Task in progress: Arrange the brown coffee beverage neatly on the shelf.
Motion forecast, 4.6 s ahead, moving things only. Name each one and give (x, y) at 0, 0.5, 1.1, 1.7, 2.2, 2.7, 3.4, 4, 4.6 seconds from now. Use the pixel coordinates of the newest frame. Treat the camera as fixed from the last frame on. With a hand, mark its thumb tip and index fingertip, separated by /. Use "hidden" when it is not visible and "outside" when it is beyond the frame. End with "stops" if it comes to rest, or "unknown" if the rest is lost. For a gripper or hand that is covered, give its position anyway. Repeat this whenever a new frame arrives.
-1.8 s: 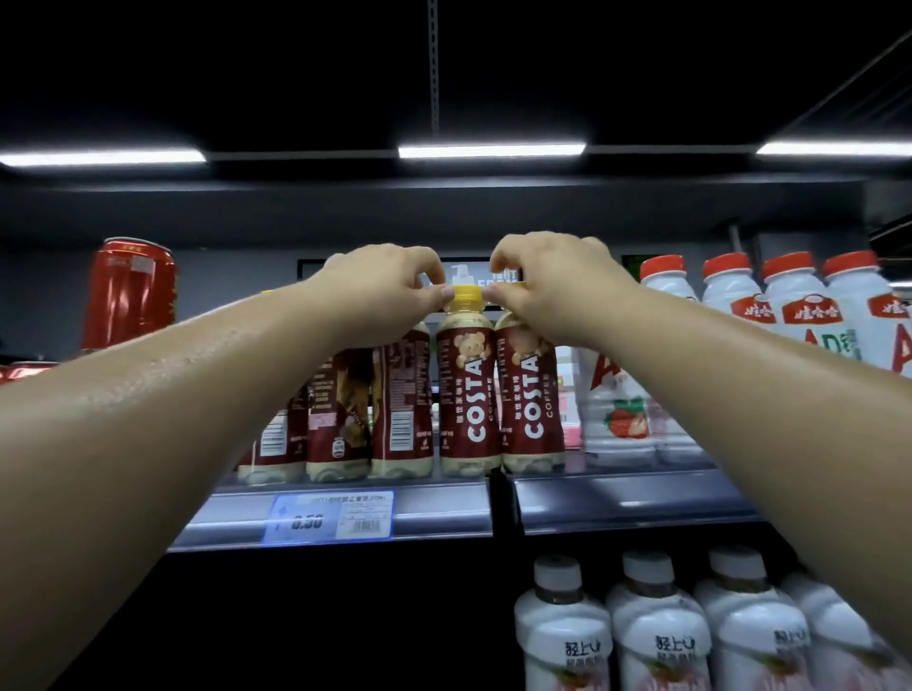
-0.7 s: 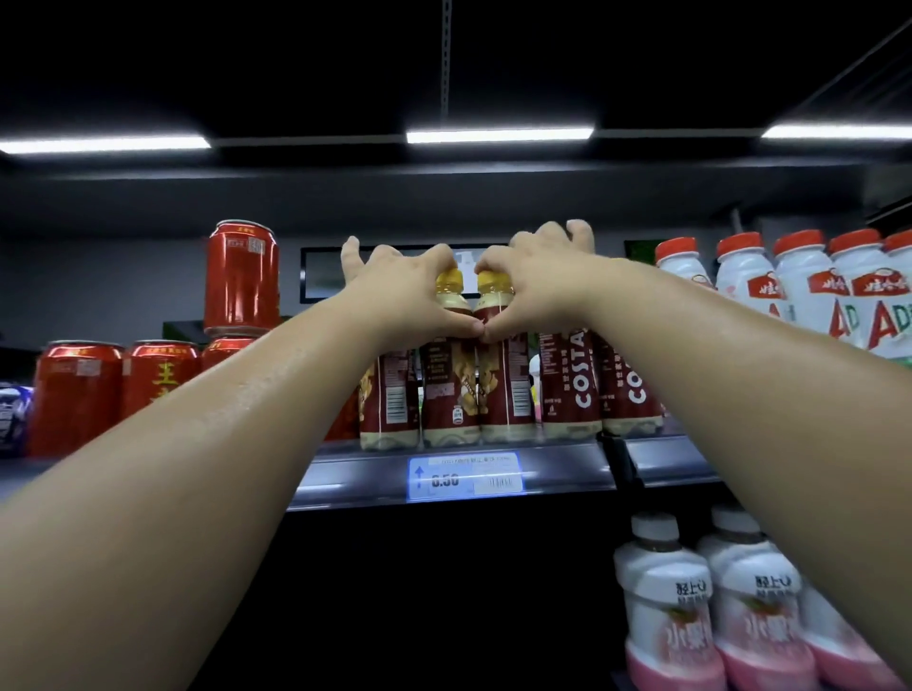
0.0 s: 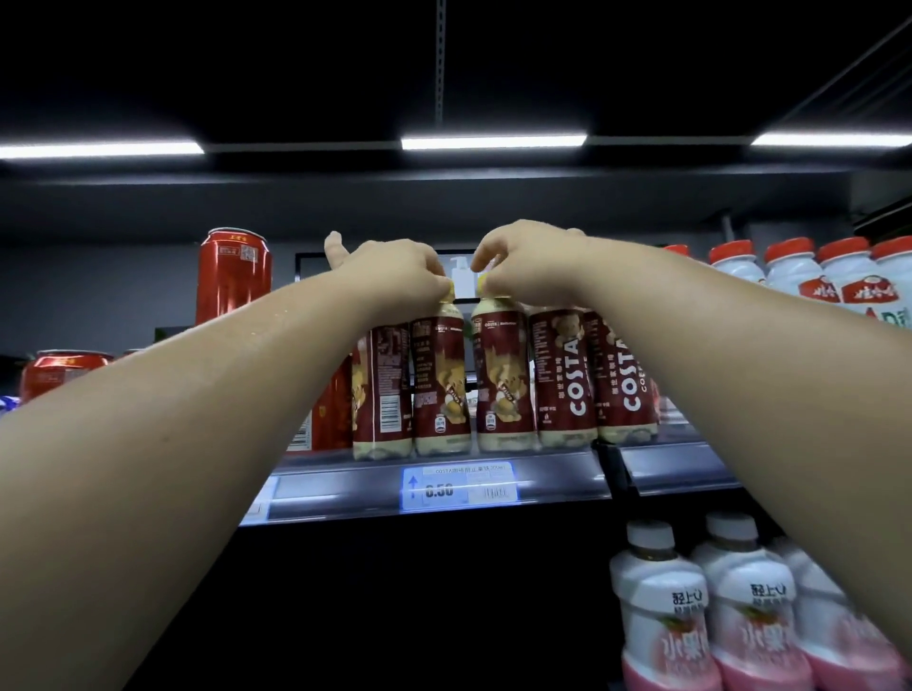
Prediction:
brown Costa coffee bottle: (382, 382) (382, 382) (382, 382) (382, 382) (382, 382) (382, 382) (382, 382) (382, 382) (385, 348)
left hand: (446, 272)/(440, 279) (467, 271)/(451, 279) (472, 275)/(439, 275) (457, 269)/(450, 274) (464, 265)/(440, 274) (466, 267)/(438, 273) (419, 287)/(404, 267) (382, 365)/(372, 272) (407, 387)/(376, 311)
right hand: (481, 277)/(474, 267) (472, 274)/(486, 273) (467, 274)/(483, 277) (475, 273)/(489, 273) (478, 266)/(492, 272) (481, 279)/(495, 270) (444, 310)/(456, 247) (363, 358)/(366, 258) (446, 425)/(465, 337)

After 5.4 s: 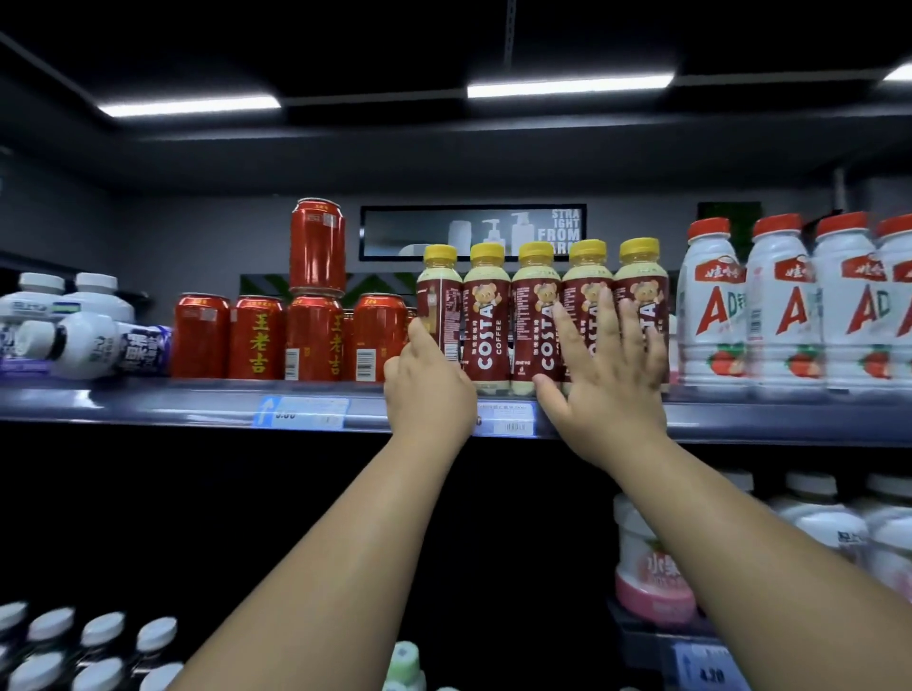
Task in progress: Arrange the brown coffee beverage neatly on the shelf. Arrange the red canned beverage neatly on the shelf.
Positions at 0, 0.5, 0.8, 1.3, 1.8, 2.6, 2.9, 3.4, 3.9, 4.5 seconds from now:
left hand: (449, 358)/(408, 315) (463, 354)/(410, 321) (464, 357)/(412, 330) (457, 357)/(409, 325) (444, 352)/(404, 312) (448, 350)/(399, 309) (449, 352)/(417, 329) (394, 397)/(379, 347) (320, 369)/(301, 320) (321, 350)/(289, 292)
right hand: (541, 373)/(565, 301) (535, 377)/(553, 304) (536, 380)/(552, 308) (538, 379)/(556, 303) (539, 380)/(556, 306) (539, 381)/(557, 309) (540, 381)/(552, 311) (490, 409)/(496, 335) (320, 365)/(344, 294) (346, 348)/(373, 273)

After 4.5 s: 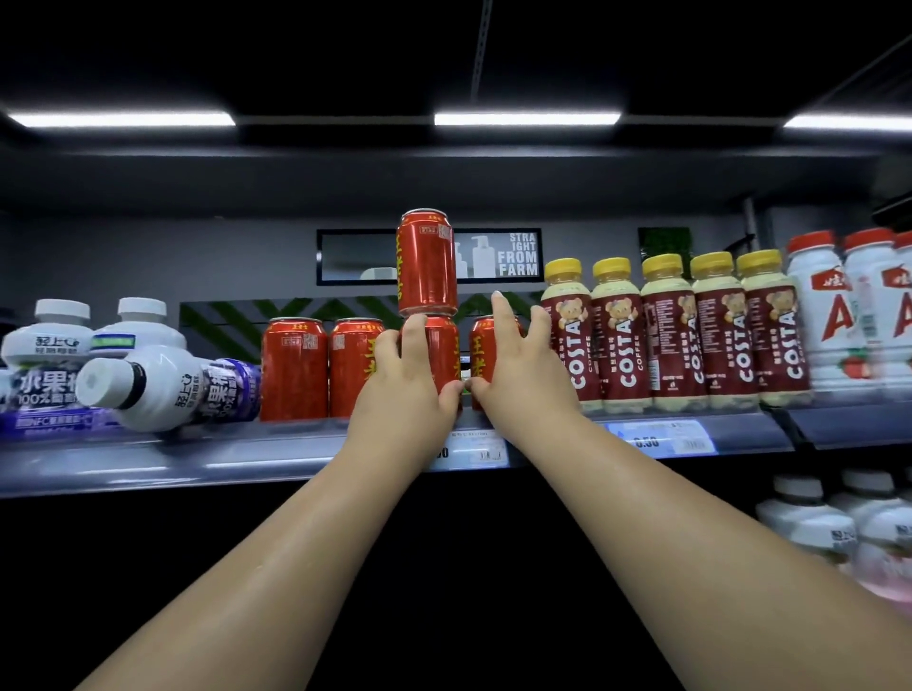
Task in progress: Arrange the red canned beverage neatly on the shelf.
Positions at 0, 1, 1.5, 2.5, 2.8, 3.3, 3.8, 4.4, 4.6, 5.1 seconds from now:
red herbal tea can: (426, 262) (432, 263) (439, 261) (452, 264) (449, 264) (440, 261) (392, 278) (391, 344) (394, 364) (397, 368)
red herbal tea can: (294, 369) (294, 369) (294, 369) (294, 369) (294, 369) (273, 360) (254, 353) (259, 369) (260, 374) (264, 389)
red herbal tea can: (355, 366) (355, 366) (355, 366) (355, 366) (357, 368) (361, 370) (346, 370) (339, 369) stops
red herbal tea can: (435, 362) (440, 363) (444, 363) (456, 364) (455, 379) stops
red herbal tea can: (493, 362) (503, 360) (511, 361) (525, 360) (479, 376) stops
left hand: (458, 377)/(417, 313) (459, 376)/(421, 315) (467, 382)/(424, 306) (475, 381)/(433, 319) (441, 329)/(425, 264) (409, 369)/(373, 311) (382, 367)/(350, 319) (373, 404)/(351, 322) (368, 405)/(352, 319) (364, 403)/(352, 319)
right hand: (472, 373)/(502, 290) (491, 365)/(513, 293) (482, 380)/(517, 300) (497, 371)/(517, 305) (432, 292)/(461, 207) (427, 277)/(467, 198) (364, 302)/(396, 220) (345, 369)/(383, 293) (350, 396)/(385, 315) (366, 323)/(391, 322)

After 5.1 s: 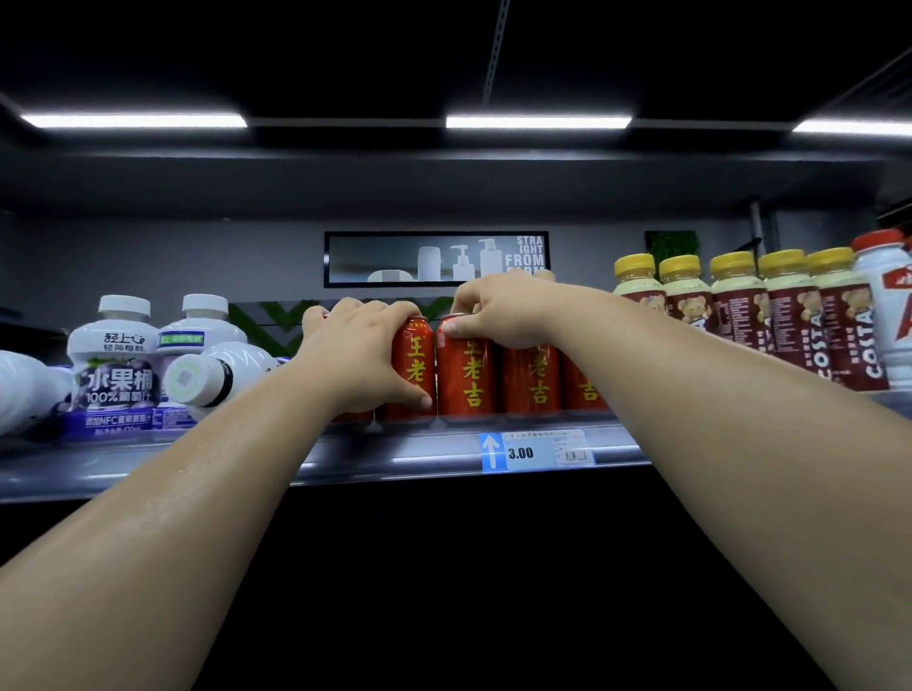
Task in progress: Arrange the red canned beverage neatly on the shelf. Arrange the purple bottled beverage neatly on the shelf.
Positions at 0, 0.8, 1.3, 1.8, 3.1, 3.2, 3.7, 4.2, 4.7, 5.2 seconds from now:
red herbal tea can: (346, 385) (346, 385) (345, 371) (330, 371) stops
left hand: (438, 402)/(418, 316) (412, 407)/(417, 302) (347, 382)/(366, 316) (348, 366)/(344, 316) (350, 338)/(354, 327) (352, 342)/(353, 327) (502, 365)/(481, 293) (551, 395)/(517, 326) (442, 452)/(422, 364) (143, 459)/(141, 359)
right hand: (438, 320)/(457, 320) (466, 385)/(459, 296) (426, 390)/(422, 298) (379, 381)/(388, 312) (392, 339)/(397, 313) (394, 340)/(395, 310) (541, 357)/(559, 284) (566, 392)/(582, 316) (507, 436)/(523, 354) (207, 438)/(247, 345)

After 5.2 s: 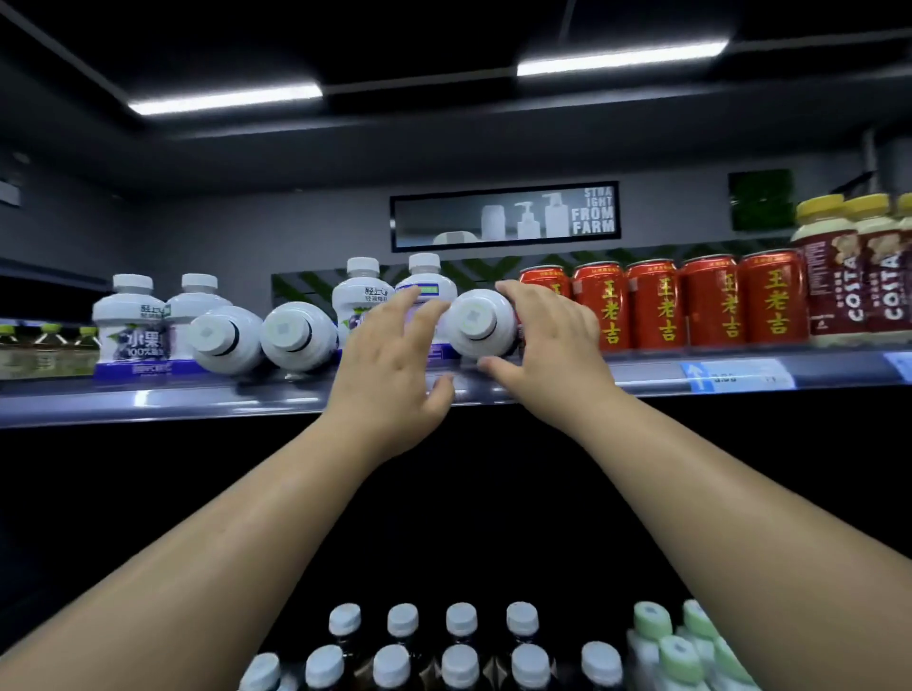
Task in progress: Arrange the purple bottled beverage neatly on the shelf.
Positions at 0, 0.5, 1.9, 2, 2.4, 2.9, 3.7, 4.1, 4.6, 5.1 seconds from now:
white and purple juice bottle: (482, 323) (480, 302) (486, 311) stops
white and purple juice bottle: (425, 302) (425, 302) (425, 302) (425, 302) (425, 302) (425, 302) (388, 309) (395, 310) (401, 311) (406, 312)
left hand: (447, 377)/(439, 301) (462, 339)/(451, 269) (444, 334)/(444, 296) (443, 332)/(445, 296) (442, 333)/(444, 295) (419, 312)/(426, 262) (391, 277)/(392, 261) (372, 268)/(381, 263) (375, 264)/(379, 252) (383, 271)/(384, 257)
right hand: (478, 364)/(499, 290) (460, 276)/(474, 266) (469, 258)/(480, 257) (470, 261)/(480, 255) (462, 290)/(480, 255) (447, 301)/(446, 242) (393, 283)/(394, 254) (410, 270)/(397, 269) (423, 269)/(399, 259) (406, 267)/(404, 259)

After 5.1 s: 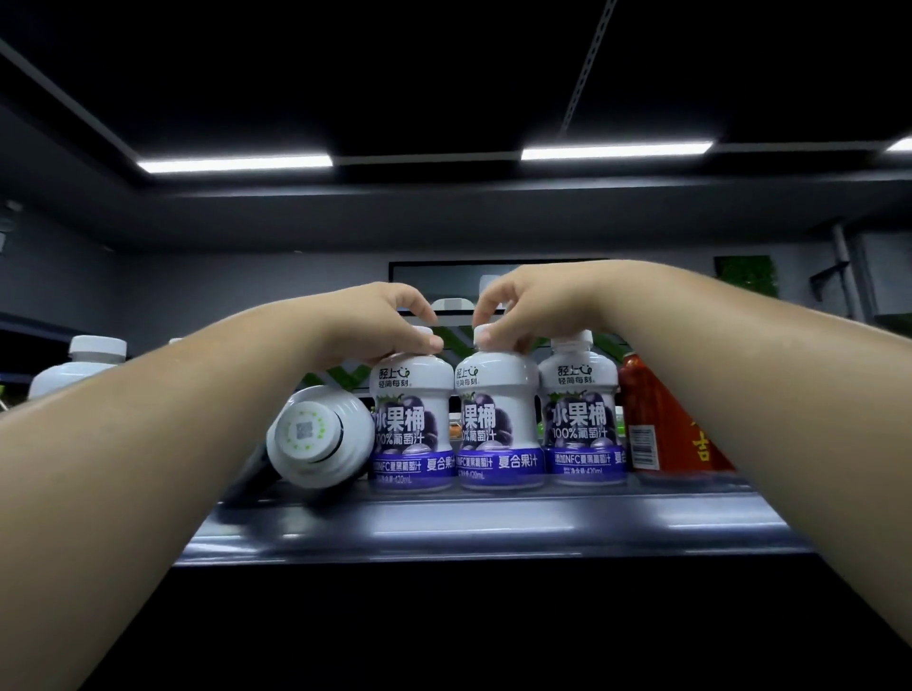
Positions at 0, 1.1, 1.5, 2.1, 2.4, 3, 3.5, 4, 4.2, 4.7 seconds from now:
white and purple juice bottle: (321, 436) (321, 436) (321, 436) (321, 436) (321, 436) (314, 430) (334, 401) (344, 408) stops
white and purple juice bottle: (217, 441) (217, 441) (217, 441) (217, 441) (217, 441) (217, 439) (218, 401) (255, 413) stops
left hand: (446, 346)/(443, 328) (520, 336)/(518, 338) (513, 333)/(512, 338) (447, 328)/(441, 322) (298, 377)/(304, 368) (185, 456)/(225, 428) (196, 327)/(218, 300) (271, 344)/(250, 337) (260, 339)/(258, 323) (274, 334)/(269, 337)
right hand: (476, 343)/(470, 331) (550, 328)/(549, 337) (546, 323)/(555, 338) (441, 337)/(437, 298) (296, 402)/(296, 367) (284, 465)/(260, 410) (290, 341)/(298, 326) (294, 341)/(307, 342) (306, 325)/(314, 332) (291, 343)/(297, 344)

